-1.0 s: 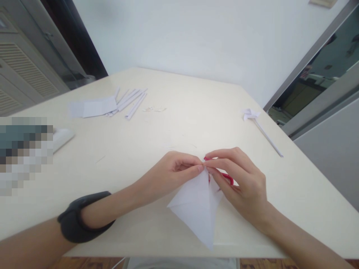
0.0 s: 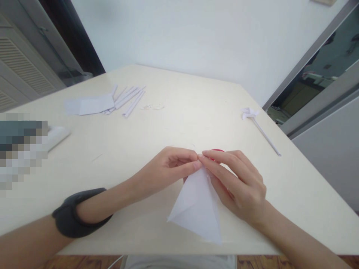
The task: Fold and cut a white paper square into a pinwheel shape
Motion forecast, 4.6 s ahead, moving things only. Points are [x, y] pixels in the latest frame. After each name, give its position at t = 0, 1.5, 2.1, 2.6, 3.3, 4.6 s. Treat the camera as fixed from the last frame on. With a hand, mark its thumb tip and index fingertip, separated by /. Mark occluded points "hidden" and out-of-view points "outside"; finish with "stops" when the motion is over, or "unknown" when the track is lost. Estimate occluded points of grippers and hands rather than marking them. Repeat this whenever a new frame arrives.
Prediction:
white paper square with diagonal slits: [199, 203] [198, 195] stops
left hand: [202, 164]/[201, 177] [198, 174]/[199, 184] [194, 174]/[194, 184] [197, 171]/[201, 180] [197, 174]/[196, 186] [197, 172]/[197, 185]
right hand: [214, 170]/[200, 162] [203, 168]/[205, 169] [204, 168]/[207, 171] [208, 166]/[205, 167] [208, 166]/[209, 171] [206, 167]/[204, 169]

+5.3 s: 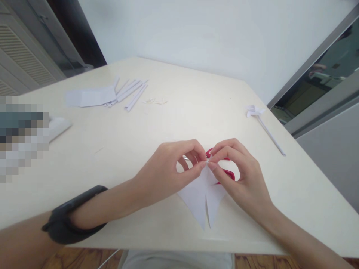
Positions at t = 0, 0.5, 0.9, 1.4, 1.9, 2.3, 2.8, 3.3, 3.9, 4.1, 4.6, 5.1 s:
white paper square with diagonal slits: [203, 191] [203, 191] [210, 191] [210, 193] [208, 195] [208, 198] [204, 193] [206, 198] [203, 203] [198, 196] stops
left hand: [205, 163]/[208, 166] [201, 163]/[206, 167] [209, 164]/[213, 169] [208, 166]/[212, 170] [207, 166]/[211, 170] [204, 167]/[208, 172] [202, 169]/[206, 173] [208, 164]/[211, 169] [213, 172]/[215, 166] [209, 166]/[213, 165] [207, 164]/[210, 162] [207, 167]/[210, 164]

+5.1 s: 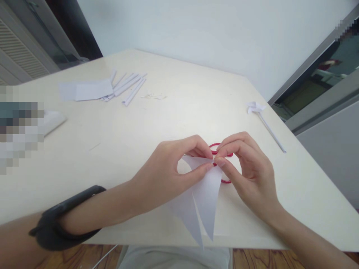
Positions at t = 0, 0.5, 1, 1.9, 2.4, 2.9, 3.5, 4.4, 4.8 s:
white paper square with diagonal slits: [198, 194] [195, 194] [205, 210] [210, 199] [210, 198] [211, 203] [216, 202] [200, 217] [188, 205]
left hand: [211, 165]/[213, 162] [207, 161]/[213, 162] [215, 164]/[216, 168] [214, 165]/[215, 171] [214, 161]/[214, 170] [214, 162]/[212, 171] [212, 163]/[214, 170] [224, 190]/[217, 181] [216, 175]/[210, 174]
right hand: [218, 160]/[218, 162] [219, 158]/[216, 158] [217, 163]/[217, 164] [218, 165]/[217, 165] [218, 166]/[217, 167] [218, 165]/[215, 166] [219, 164]/[217, 165] [219, 166]/[220, 169] [220, 168]/[214, 168]

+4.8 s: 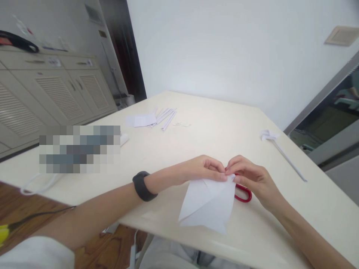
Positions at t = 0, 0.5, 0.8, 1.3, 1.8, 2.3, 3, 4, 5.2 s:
white paper square with diagonal slits: [210, 202] [215, 197] [217, 178] [220, 181] [228, 198] [226, 196] [227, 199] [229, 201] [227, 202]
left hand: [229, 181]/[225, 182] [229, 180]/[228, 182] [224, 163]/[223, 163] [228, 174]/[227, 172] [226, 179]/[225, 179] [227, 173]/[227, 178] [226, 173]/[229, 181] [226, 175]/[230, 184] [230, 178]/[226, 185]
right hand: [232, 178]/[228, 177] [233, 174]/[228, 168] [235, 173]/[234, 171] [233, 173]/[231, 172] [229, 175]/[226, 168] [229, 173]/[228, 172] [230, 173]/[228, 173] [233, 176]/[230, 176] [228, 176]/[229, 177]

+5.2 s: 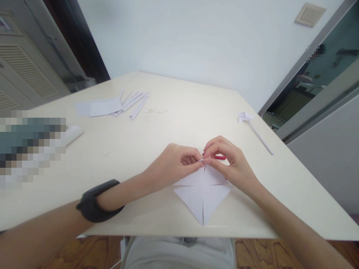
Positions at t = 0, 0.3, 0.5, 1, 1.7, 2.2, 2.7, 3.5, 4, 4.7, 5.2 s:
white paper square with diagonal slits: [203, 187] [203, 187] [203, 187] [201, 187] [201, 190] [202, 189] [201, 187] [197, 185] [197, 184] [204, 198] [206, 198]
left hand: [206, 162]/[203, 170] [205, 161]/[201, 171] [204, 161]/[200, 171] [205, 163]/[203, 170] [204, 163]/[202, 170] [204, 164]/[202, 172] [204, 160]/[201, 169] [203, 157]/[203, 162] [200, 161]/[202, 163] [207, 164]/[203, 166] [209, 166]/[203, 168]
right hand: [204, 160]/[205, 162] [205, 159]/[206, 163] [205, 160]/[205, 162] [205, 159]/[206, 163] [205, 157]/[205, 163] [203, 158]/[206, 163] [206, 157]/[206, 161] [205, 159]/[205, 162] [206, 162]/[210, 166] [207, 165]/[209, 165] [209, 165]/[210, 165]

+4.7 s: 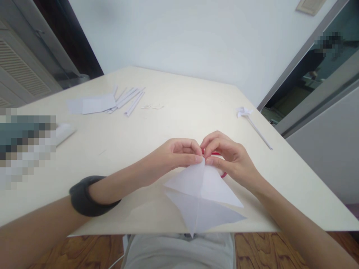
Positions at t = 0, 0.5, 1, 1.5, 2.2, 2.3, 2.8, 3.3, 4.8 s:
white paper square with diagonal slits: [202, 196] [204, 196] [202, 200] [197, 207] [196, 189] [198, 189] [196, 189] [199, 191] [203, 198]
left hand: [204, 160]/[200, 162] [206, 162]/[200, 164] [209, 165]/[203, 168] [208, 165]/[206, 168] [202, 159]/[204, 162] [202, 159]/[202, 162] [202, 163]/[202, 162] [203, 164]/[203, 162] [209, 177]/[207, 172]
right hand: [205, 161]/[206, 161] [206, 162]/[207, 161] [213, 165]/[208, 170] [211, 165]/[210, 166] [206, 158]/[208, 157] [206, 158]/[207, 157] [205, 162]/[206, 160] [206, 161]/[207, 162] [207, 171]/[209, 170]

